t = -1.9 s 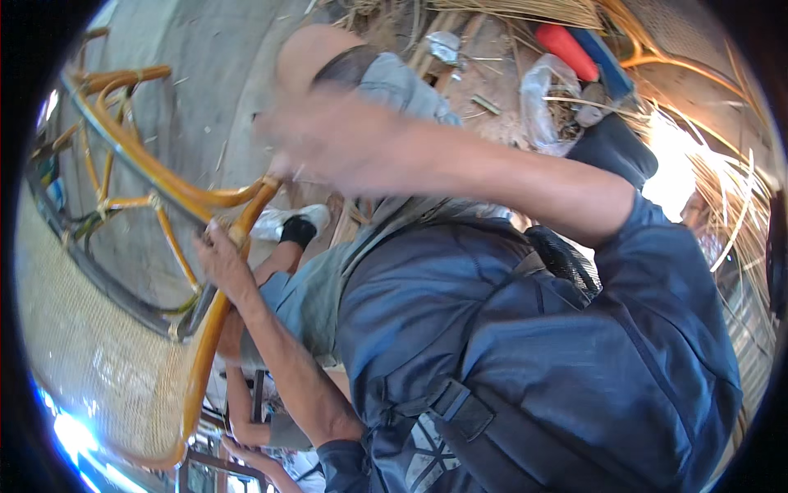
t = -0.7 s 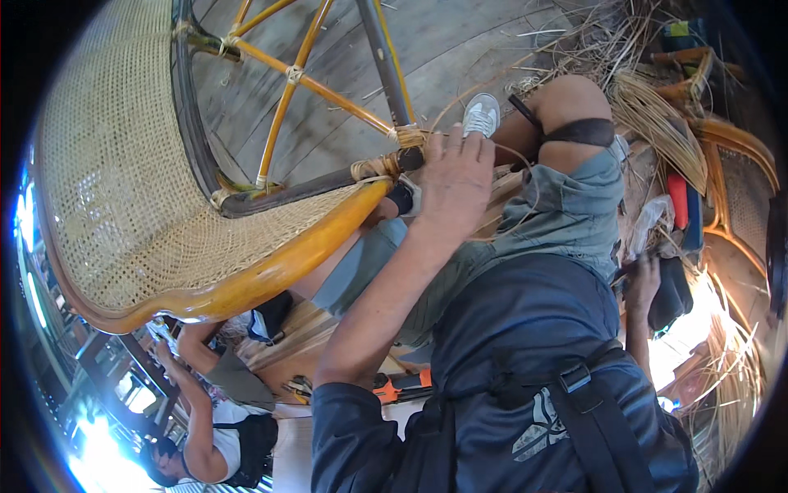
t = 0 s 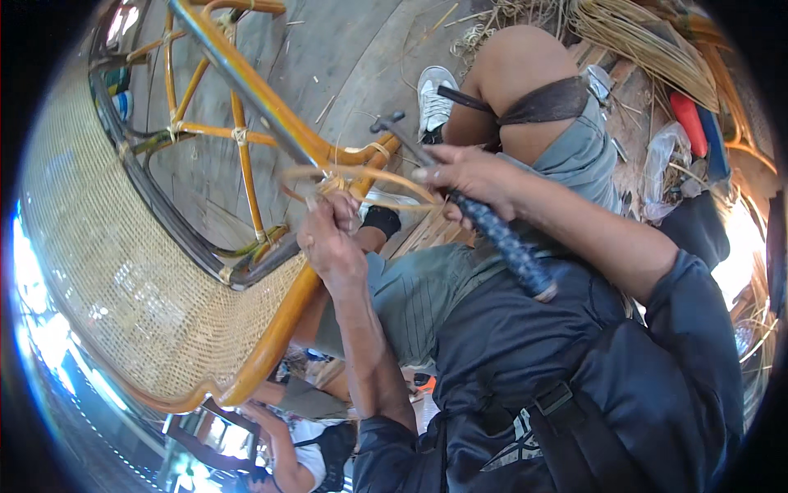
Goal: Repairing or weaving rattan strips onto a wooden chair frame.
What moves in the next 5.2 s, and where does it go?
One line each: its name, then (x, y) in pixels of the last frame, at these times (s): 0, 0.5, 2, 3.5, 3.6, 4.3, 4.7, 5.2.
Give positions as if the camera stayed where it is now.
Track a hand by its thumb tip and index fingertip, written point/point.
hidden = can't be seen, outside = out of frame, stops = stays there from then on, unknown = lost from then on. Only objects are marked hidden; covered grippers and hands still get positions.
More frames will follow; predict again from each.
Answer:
hammer with blue checkered handle: (468, 207) (445, 217) (333, 151) (301, 130) (315, 134) (312, 127) (383, 137) (467, 146)
thin rattan strip: (363, 179) (351, 216) (491, 198) (427, 118) (427, 118) (415, 126) (476, 130) (474, 181)
left hand: (314, 201)/(342, 211) (318, 192)/(345, 214) (375, 173)/(390, 180) (380, 175)/(390, 176) (378, 174)/(391, 178) (379, 172)/(396, 188) (382, 175)/(392, 191) (439, 191)/(430, 200)
right hand: (420, 180)/(427, 181) (414, 170)/(412, 195) (298, 170)/(328, 148) (308, 157)/(321, 129) (310, 157)/(321, 130) (310, 144)/(313, 116) (396, 152)/(387, 130) (422, 119)/(441, 138)

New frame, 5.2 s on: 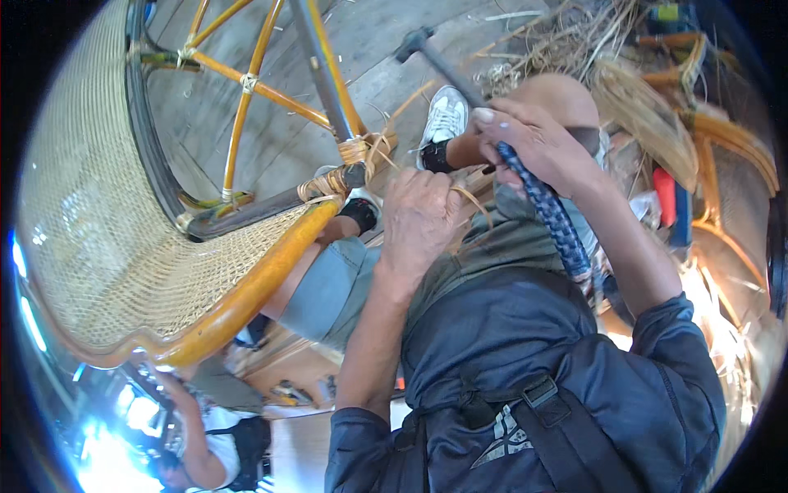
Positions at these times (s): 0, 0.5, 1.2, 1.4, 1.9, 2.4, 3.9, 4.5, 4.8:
rattan chair with woven cane back: (172, 191) (172, 191) (172, 191) (171, 107) (177, 93) (208, 119) (219, 91) (295, 83) (295, 83)
hammer with blue checkered handle: (505, 154) (446, 209) (459, 193) (458, 194) (451, 202) (571, 180) hidden hidden hidden
knife with wooden handle: hidden hidden hidden hidden hidden hidden (603, 148) (418, 138) (408, 139)
thin rattan strip: (468, 197) (386, 220) (366, 268) (362, 291) (355, 288) (401, 271) (413, 145) (450, 159) (446, 159)
left hand: (453, 190)/(442, 196) (417, 195)/(401, 217) (336, 175)/(358, 123) (323, 159)/(349, 122) (303, 182)/(327, 139) (345, 169)/(344, 139) (408, 175)/(397, 145) (436, 174)/(431, 178) (428, 174)/(427, 168)
right hand: (477, 118)/(481, 141) (423, 159)/(422, 183) (446, 139)/(441, 157) (440, 142)/(438, 160) (426, 152)/(426, 172) (571, 140)/(549, 165) (612, 135)/(585, 116) (383, 131)/(400, 146) (379, 129)/(398, 147)

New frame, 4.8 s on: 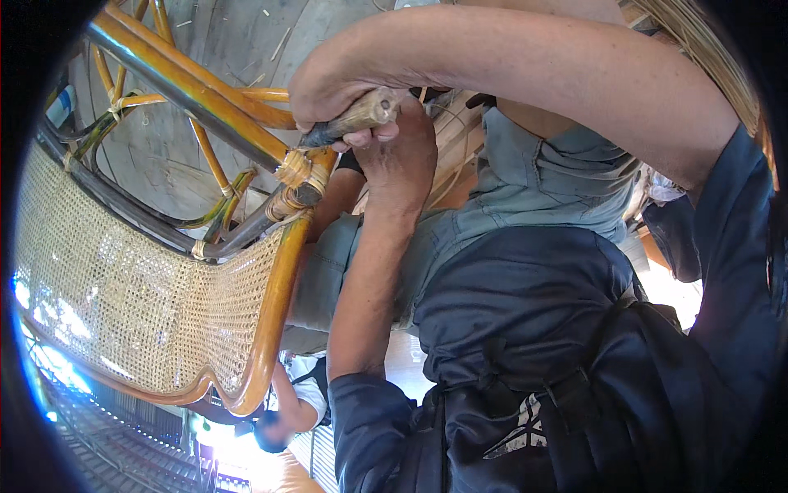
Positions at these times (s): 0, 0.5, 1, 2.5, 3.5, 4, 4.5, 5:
rattan chair with woven cane back: (166, 228) (166, 228) (166, 228) (127, 274) (175, 304) (185, 329) (185, 329) (130, 282)
knife with wooden handle: (348, 121) (342, 123) (341, 119) (348, 136) (655, 137) hidden hidden hidden
thin rattan strip: (425, 96) hidden hidden hidden (327, 21) (327, 21) (327, 21) (321, 13)
left hand: (407, 122)/(403, 116) (406, 98)/(402, 104) (411, 101)/(414, 90) (277, 185)/(279, 156) (330, 164)/(285, 167) (424, 184)/(408, 166) (312, 347)/(302, 332) (245, 407)/(227, 397)
right hand: (308, 126)/(336, 143) (318, 139)/(332, 148) (337, 136)/(342, 135) (314, 137)/(342, 144) (648, 154)/(649, 141) (638, 110)/(634, 62) (377, 131)/(376, 113) (340, 45)/(345, 49)

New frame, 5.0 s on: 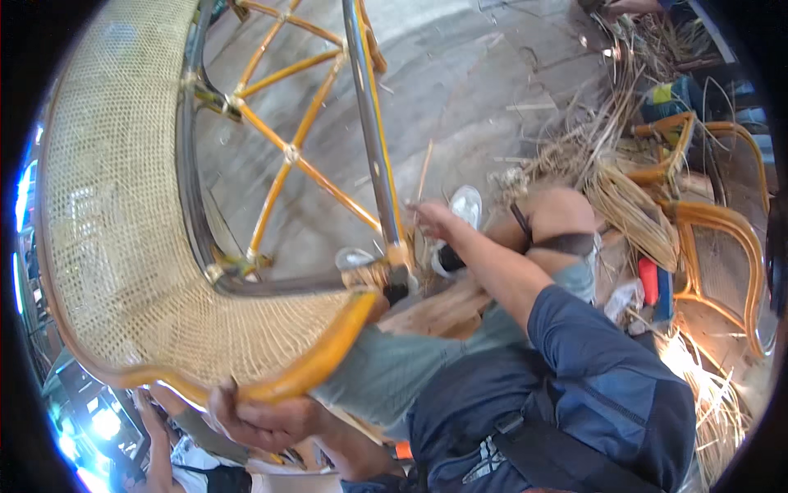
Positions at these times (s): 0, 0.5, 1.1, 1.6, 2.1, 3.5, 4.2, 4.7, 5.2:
rattan chair with woven cane back: (209, 203) (200, 180) (203, 131) (203, 165) (198, 221) (230, 170) (229, 129) (259, 124) (306, 39)
thin rattan strip: (425, 173) (409, 103) (448, 6) (459, 10) (405, 153) (420, 75) (430, 205) (467, 270) (710, 109)
left hand: (241, 405)/(218, 385) (267, 396)/(241, 384) (227, 405)/(195, 397) (225, 458)/(187, 442) (122, 340)/(104, 331) (68, 283)/(66, 273) (136, 256)/(141, 251) (179, 264)/(185, 257) (208, 254)/(213, 247)
right hand: (418, 202)/(419, 206) (392, 31)/(384, 38) (384, 33)/(368, 43) (445, 39)/(429, 47) (414, 59)/(399, 59) (429, 226)/(430, 240) (426, 244)/(435, 248) (339, 268)/(349, 261) (712, 130)/(694, 113)

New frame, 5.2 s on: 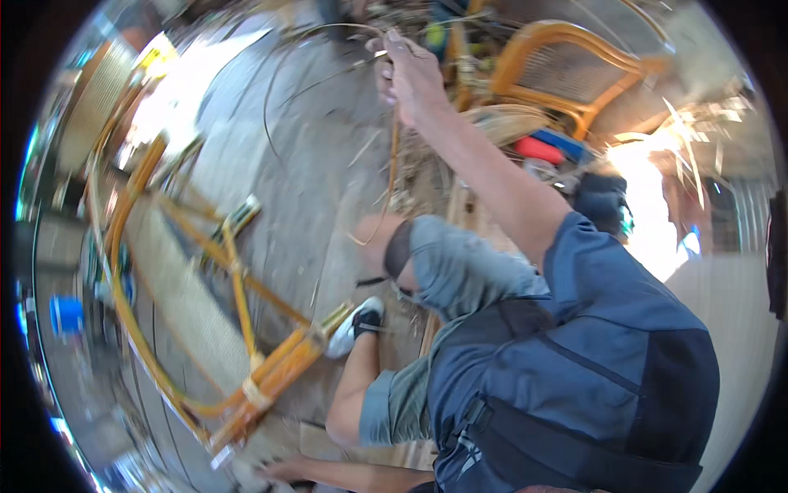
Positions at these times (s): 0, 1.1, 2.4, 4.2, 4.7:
thin rattan strip: (376, 37) (606, 54) hidden hidden hidden
long rattan strip: hidden hidden (550, 181) (342, 281) (325, 266)
left hand: (244, 420)/(247, 417) (463, 112)/(460, 109) (490, 174)/(483, 156) outside/(331, 479) outside
right hand: (380, 50)/(367, 58) (678, 29)/(675, 27) (550, 208)/(543, 217) (365, 150)/(362, 156) (379, 113)/(380, 125)

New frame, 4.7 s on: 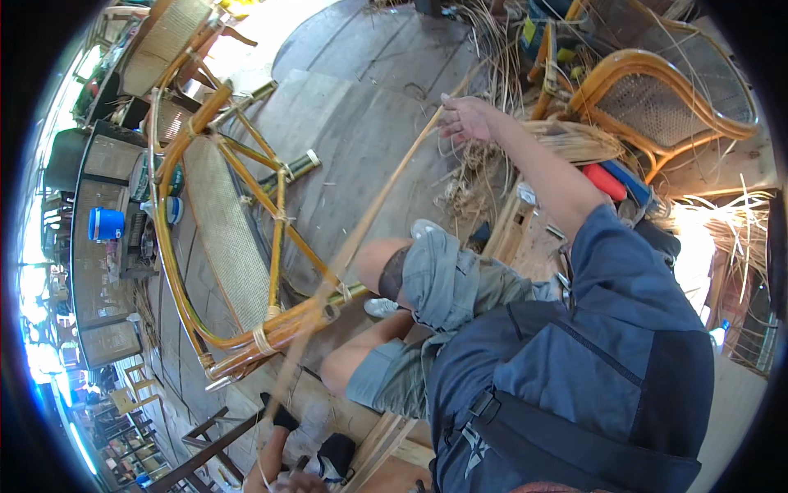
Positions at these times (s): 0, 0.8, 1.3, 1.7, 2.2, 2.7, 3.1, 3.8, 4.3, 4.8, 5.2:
rattan chair with woven cane back: (240, 234) (240, 234) (240, 234) (240, 234) (245, 247) (247, 254) (262, 294) stops
long rattan strip: (351, 246) (417, 238) (378, 238) (352, 270) (318, 279) (324, 262) (376, 273) (422, 298) (419, 297) (423, 298) (422, 304)
small glue applicator stick: hidden (533, 201) (533, 193) (533, 187) (533, 179) (527, 185) (472, 133) (330, 259) (327, 265) (334, 253) (340, 261)
left hand: (316, 473)/(314, 462) (428, 297)/(427, 288) (357, 322)/(344, 310) (328, 333)/(348, 312) (282, 335)/(303, 305) (296, 337)/(317, 311) (366, 318)/(382, 305) (417, 299)/(420, 304) (413, 299)/(417, 303) (417, 302)/(421, 304) (419, 305)/(420, 307)
right hand: (443, 101)/(444, 113) (537, 222)/(535, 220) (551, 197)/(548, 184) (541, 159)/(539, 154) (531, 179)/(532, 175) (532, 182)/(533, 181) (483, 118)/(480, 126) (324, 249)/(326, 248) (320, 256)/(322, 256) (333, 240)/(335, 243) (346, 250)/(337, 253)

